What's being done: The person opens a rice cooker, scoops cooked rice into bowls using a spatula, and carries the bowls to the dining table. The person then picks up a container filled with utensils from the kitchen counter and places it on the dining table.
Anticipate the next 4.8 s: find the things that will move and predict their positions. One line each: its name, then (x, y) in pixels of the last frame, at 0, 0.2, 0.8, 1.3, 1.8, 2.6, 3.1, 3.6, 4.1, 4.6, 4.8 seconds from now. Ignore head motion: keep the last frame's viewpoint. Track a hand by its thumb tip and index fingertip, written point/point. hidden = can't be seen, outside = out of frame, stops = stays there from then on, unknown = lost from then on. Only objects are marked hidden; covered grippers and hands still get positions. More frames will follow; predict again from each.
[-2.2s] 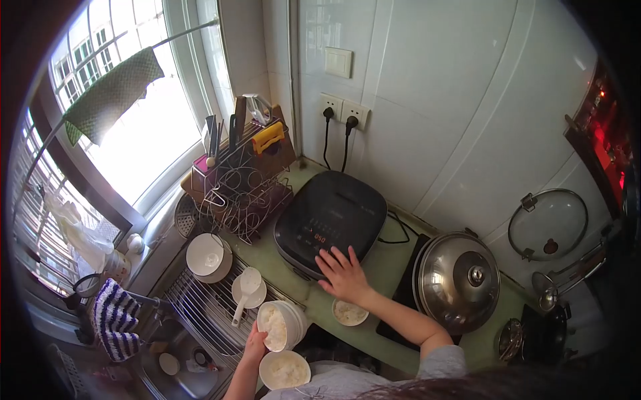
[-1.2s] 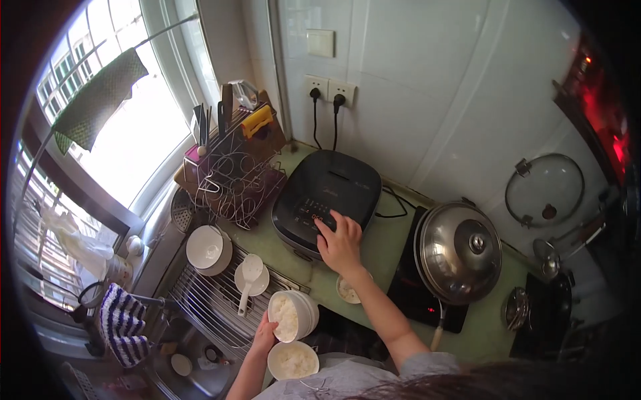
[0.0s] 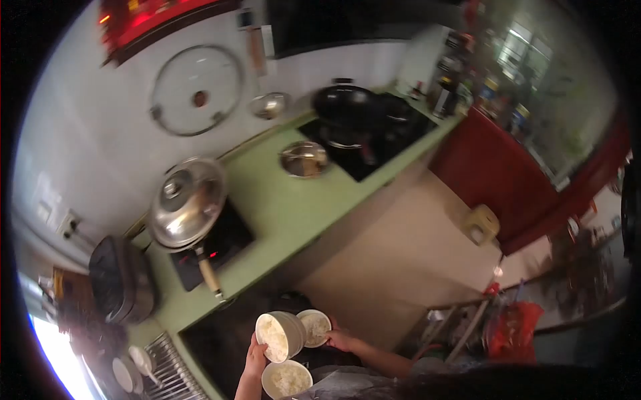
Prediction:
white bowl of rice: (312, 328) (388, 300) (509, 244) (550, 240) (567, 244) (588, 283) (592, 306) (598, 312) (599, 304) (597, 299) (598, 298)
white bowl of rice: (286, 380) (362, 349) (493, 216) (537, 206) (560, 214) (586, 255) (596, 279) (601, 294) (603, 290) stops
white bowl of rice: (273, 337) (365, 303) (499, 210) (541, 211) (562, 223) (586, 264) (595, 288) (600, 299) (602, 291) (605, 282) (604, 281)
left hand: (264, 346)/(264, 326) (347, 312)/(349, 293) (490, 210)/(488, 209) (534, 207)/(535, 211) (558, 220)/(559, 224) (584, 261)/(583, 265) (593, 285)/(592, 289) (598, 296)/(597, 298) (600, 289)/(600, 289) (603, 282)/(602, 280) (602, 281)/(601, 278)
right hand: (321, 337)/(322, 317) (392, 315)/(396, 292) (507, 251)/(512, 252) (547, 241)/(550, 251) (564, 245)/(566, 252) (586, 283)/(586, 290) (590, 306)/(589, 312) (596, 314)/(596, 317) (598, 306)/(598, 307) (597, 301)/(596, 302) (598, 298)/(597, 301)

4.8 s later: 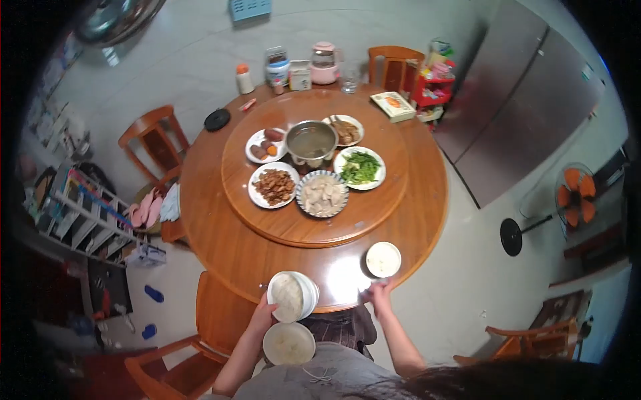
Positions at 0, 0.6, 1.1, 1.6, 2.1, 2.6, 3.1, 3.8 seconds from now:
white bowl of rice: (288, 344) (266, 287) (265, 277) stops
white bowl of rice: (286, 297) (235, 247) (217, 236) (217, 230) (193, 183) (197, 160) (191, 157) (191, 157)
empty white bowl: hidden hidden hidden hidden (227, 237) (226, 236) (225, 240) (345, 272)
left hand: (275, 308)/(273, 287) (236, 261)/(236, 248) (216, 249)/(218, 235) (212, 238)/(211, 236) (190, 199)/(194, 197) (196, 174)/(199, 175) (213, 225)/(222, 228) (201, 209)/(205, 212)
right hand: (370, 284)/(384, 278) (286, 296)/(280, 277) (282, 283)/(279, 266) (292, 265)/(297, 250) (257, 244)/(263, 234) (241, 231)/(243, 227) (239, 237)/(241, 228) (357, 284)/(358, 279)

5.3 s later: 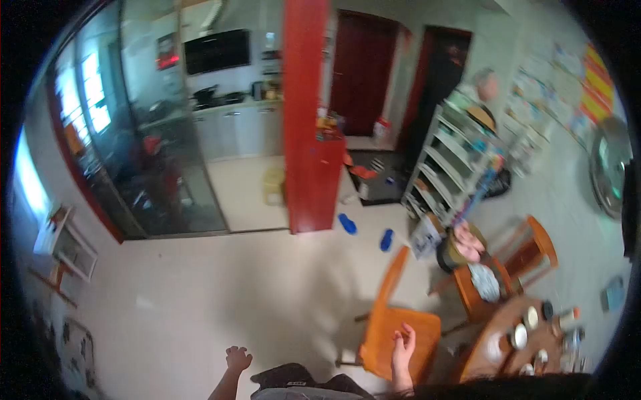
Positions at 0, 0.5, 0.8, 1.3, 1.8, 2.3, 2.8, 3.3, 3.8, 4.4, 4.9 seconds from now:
left hand: (251, 357)/(245, 351) (230, 275)/(227, 276) (212, 282)/(209, 287) (230, 186)/(228, 189) (208, 168)/(206, 171) (206, 144)/(205, 146) (221, 134)/(221, 135) (221, 141)/(220, 144) (206, 141)/(206, 143) (168, 135)/(169, 137) (141, 144)/(140, 147)
right hand: (400, 335)/(404, 327) (320, 233)/(320, 225) (276, 165)/(275, 159) (255, 137)/(256, 135) (247, 115)/(248, 113) (288, 89)/(289, 87) (299, 93)/(301, 94) (266, 106)/(265, 103) (214, 96)/(213, 97) (173, 100)/(171, 102) (155, 98)/(153, 100)

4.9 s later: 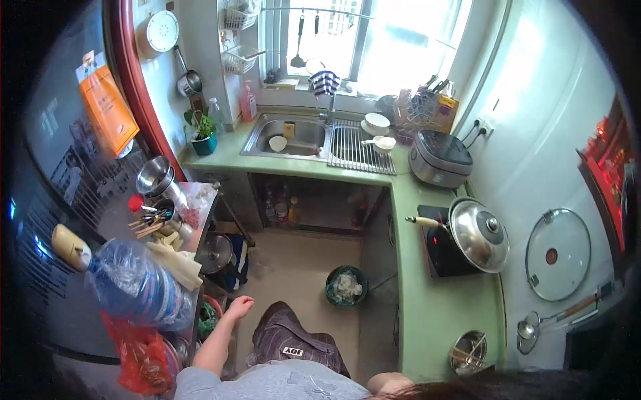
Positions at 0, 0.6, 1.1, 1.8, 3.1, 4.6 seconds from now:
metal container of chopsticks and utensils: (162, 217) (162, 217) (162, 217) (161, 218) (364, 171) outside
left hand: (252, 303)/(253, 301) (245, 192)/(245, 193) (195, 213)/(194, 221) (168, 233)/(166, 231) (320, 146)/(323, 140) outside
right hand: (322, 399)/(309, 390) (313, 177)/(304, 175) (280, 152)/(274, 159) (277, 163)/(274, 162) (355, 192)/(365, 191) outside

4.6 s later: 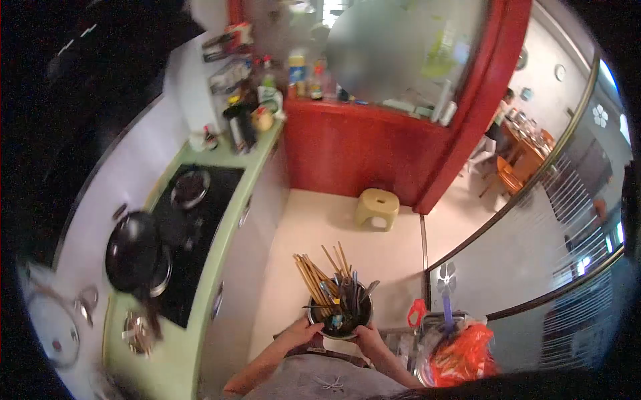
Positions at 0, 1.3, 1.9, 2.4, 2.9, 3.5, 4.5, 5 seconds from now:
metal container of chopsticks and utensils: (340, 307) (506, 173) (543, 184) (559, 178) (554, 156) (536, 133) hidden hidden
left hand: (324, 325)/(322, 314) (532, 105)/(536, 104) (534, 178)/(533, 179) (551, 176)/(551, 178) (546, 155)/(547, 155) (531, 133)/(529, 132) (547, 147)/(546, 146) (581, 209)/(581, 211)
right hand: (352, 330)/(352, 311) (498, 184)/(500, 188) (537, 191)/(539, 195) (555, 184)/(557, 188) (561, 193)/(561, 195) (555, 181)/(554, 183) (579, 189)/(579, 192) unknown

